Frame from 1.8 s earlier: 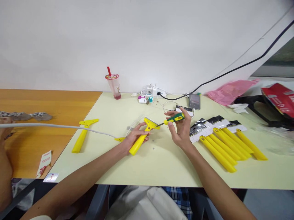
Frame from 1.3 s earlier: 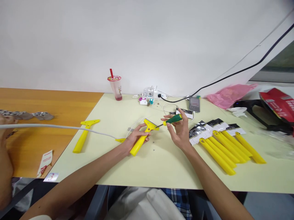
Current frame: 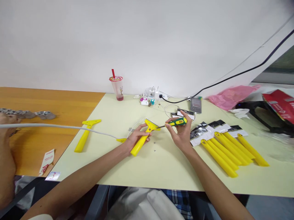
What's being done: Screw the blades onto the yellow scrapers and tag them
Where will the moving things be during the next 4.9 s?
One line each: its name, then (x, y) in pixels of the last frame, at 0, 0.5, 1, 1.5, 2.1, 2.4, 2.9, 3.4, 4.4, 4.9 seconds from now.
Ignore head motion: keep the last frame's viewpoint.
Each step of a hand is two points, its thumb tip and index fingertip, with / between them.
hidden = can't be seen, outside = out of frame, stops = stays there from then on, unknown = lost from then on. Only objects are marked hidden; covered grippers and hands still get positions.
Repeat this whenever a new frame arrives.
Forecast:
yellow scraper with fitted blade: (144, 137) (144, 137) (144, 137) (144, 136) (144, 137) (144, 137) (144, 137) (144, 137) (144, 137) (149, 128)
green and yellow screwdriver: (175, 123) (175, 122) (173, 122) (172, 121) (174, 122) (174, 122) (174, 122) (175, 122) (173, 122) (205, 99)
left hand: (150, 134)/(148, 124) (150, 135)/(148, 125) (150, 134)/(148, 124) (149, 134)/(147, 124) (150, 134)/(148, 124) (150, 135)/(148, 125) (150, 134)/(147, 124) (150, 135)/(148, 125) (151, 135)/(148, 126) (155, 126)/(151, 115)
right hand: (167, 125)/(180, 111) (167, 125)/(181, 110) (168, 126)/(181, 109) (167, 125)/(178, 109) (168, 125)/(182, 108) (167, 125)/(181, 108) (167, 125)/(182, 108) (167, 124)/(179, 111) (165, 126)/(175, 114) (196, 101)/(195, 98)

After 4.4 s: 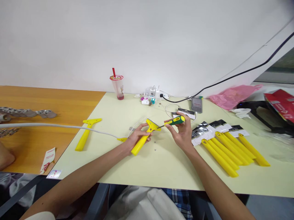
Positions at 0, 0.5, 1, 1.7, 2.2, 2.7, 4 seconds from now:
yellow scraper with fitted blade: (145, 136) (150, 127) (175, 71) (151, 67) (152, 66) (169, 73) (165, 91)
green and yellow screwdriver: (174, 122) (207, 98) (192, 107) (189, 109) (190, 110) (191, 109) (184, 108)
left hand: (151, 134)/(148, 125) (156, 125)/(151, 114) (180, 66)/(176, 40) (153, 58)/(154, 27) (155, 61)/(158, 31) (172, 85)/(176, 48) (157, 99)/(175, 93)
right hand: (166, 125)/(175, 113) (197, 100)/(196, 97) (191, 110)/(190, 106) (188, 112)/(188, 110) (188, 112)/(188, 111) (189, 112)/(189, 110) (179, 114)/(184, 113)

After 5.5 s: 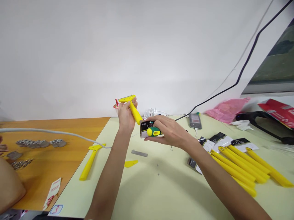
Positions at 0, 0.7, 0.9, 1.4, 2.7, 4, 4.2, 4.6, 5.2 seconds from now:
yellow scraper with fitted blade: (133, 108) (138, 105) (140, 106) (143, 105) (150, 113) (153, 124) (153, 121) (154, 118) (153, 110)
green and yellow screwdriver: (154, 131) (156, 130) (157, 129) (153, 135) (149, 140) (159, 129) (160, 127) (165, 120) (170, 114)
black and white cardboard tag: (147, 127) (149, 124) (151, 122) (145, 121) (146, 124) (156, 118) (155, 117) (153, 116) (154, 112)
left hand: (131, 101)/(127, 100) (136, 100)/(126, 93) (141, 100)/(131, 91) (146, 101)/(139, 86) (154, 106)/(152, 106) (160, 112)/(155, 115) (160, 114)/(156, 111) (159, 112)/(156, 110) (150, 101)/(147, 98)
right hand: (146, 139)/(150, 131) (148, 133)/(153, 128) (155, 125)/(156, 127) (165, 128)/(155, 135) (157, 132)/(153, 137) (172, 125)/(160, 128) (172, 122)/(159, 124) (169, 116)/(165, 119) (158, 123)/(159, 120)

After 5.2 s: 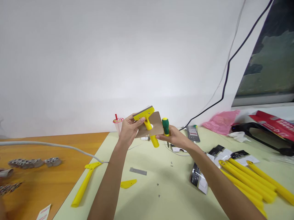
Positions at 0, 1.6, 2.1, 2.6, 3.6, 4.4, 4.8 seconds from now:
yellow scraper with fitted blade: (149, 125) (158, 113) (157, 118) (151, 130) (148, 126) (156, 121) (159, 119)
green and yellow screwdriver: (166, 128) (177, 123) (175, 124) (166, 130) (162, 131) (169, 127) (170, 125)
black and white cardboard tag: (151, 126) (162, 118) (160, 118) (146, 113) (138, 119) (146, 119) (150, 116)
left hand: (146, 117)/(144, 114) (151, 118)/(154, 120) (160, 121)/(159, 123) (150, 116)/(148, 118) (141, 116)/(145, 115) (127, 114)/(140, 115) (149, 119)/(140, 111)
right hand: (155, 137)/(156, 134) (163, 129)/(160, 124) (163, 130)/(157, 124) (156, 139)/(164, 136) (153, 137)/(159, 135) (168, 128)/(163, 127) (168, 127)/(164, 125)

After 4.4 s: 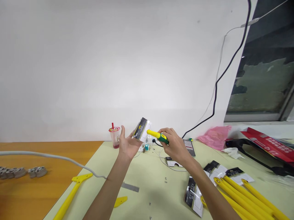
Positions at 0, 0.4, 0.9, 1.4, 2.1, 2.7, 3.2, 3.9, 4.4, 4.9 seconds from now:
yellow scraper with fitted blade: (151, 133) (154, 131) (147, 135) (145, 140) (145, 138) (148, 140) (199, 197) (212, 219) stops
green and yellow screwdriver: (163, 139) (165, 137) (158, 142) (154, 145) (155, 144) (162, 143) (221, 205) (193, 161) (186, 158) (187, 157)
black and white cardboard tag: (142, 130) (145, 127) (141, 125) (141, 125) (139, 130) (138, 134) (183, 185) (190, 194) stops
yellow scraper handle: (71, 195) (71, 195) (71, 195) (71, 195) (71, 195) (71, 195) (71, 195) (71, 195) (71, 195) (76, 185)
left hand: (124, 124)/(137, 126) (144, 130)/(136, 122) (138, 126)/(131, 120) (136, 125)/(131, 120) (139, 126)/(139, 127) (132, 129)/(141, 128) (183, 171)/(184, 164) (184, 181)/(184, 174) (125, 219)/(130, 219) (91, 182)/(83, 174)
right hand: (163, 140)/(157, 138) (163, 138)/(159, 137) (151, 144)/(156, 147) (146, 153)/(146, 153) (147, 150)/(150, 147) (160, 150)/(161, 147) (212, 213)/(213, 202) (193, 164)/(191, 162) (189, 162)/(186, 159) (190, 162)/(186, 158)

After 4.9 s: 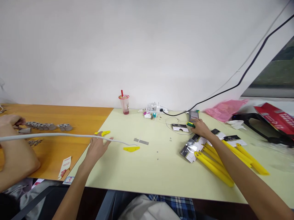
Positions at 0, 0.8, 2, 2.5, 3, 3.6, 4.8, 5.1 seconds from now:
green and yellow screwdriver: (191, 125) (179, 126) (136, 141) (136, 139) (130, 135) (133, 140) (141, 119) (140, 121)
yellow scraper handle: (99, 138) (106, 127) (125, 131) (126, 132) (125, 132) (125, 131) (129, 141) (129, 143)
small yellow clamp plate: (131, 149) (131, 149) (129, 149) (133, 144) (135, 144) (138, 142) (141, 124) (141, 126)
grey metal blade: (142, 141) (142, 141) hidden hidden (144, 146) hidden (139, 130) (139, 132)
left hand: (111, 137)/(103, 132) (110, 126)/(106, 118) (127, 123)/(126, 123) (128, 124)/(128, 124) (126, 123)/(128, 125) (126, 124)/(126, 124) (138, 130)/(140, 130) (139, 131)/(139, 132)
right hand: (193, 128)/(190, 126) (180, 129)/(177, 127) (133, 151)/(135, 142) (137, 147)/(138, 143) (133, 141)/(133, 137) (141, 145)/(138, 145) (139, 127)/(143, 124) (138, 128)/(142, 126)

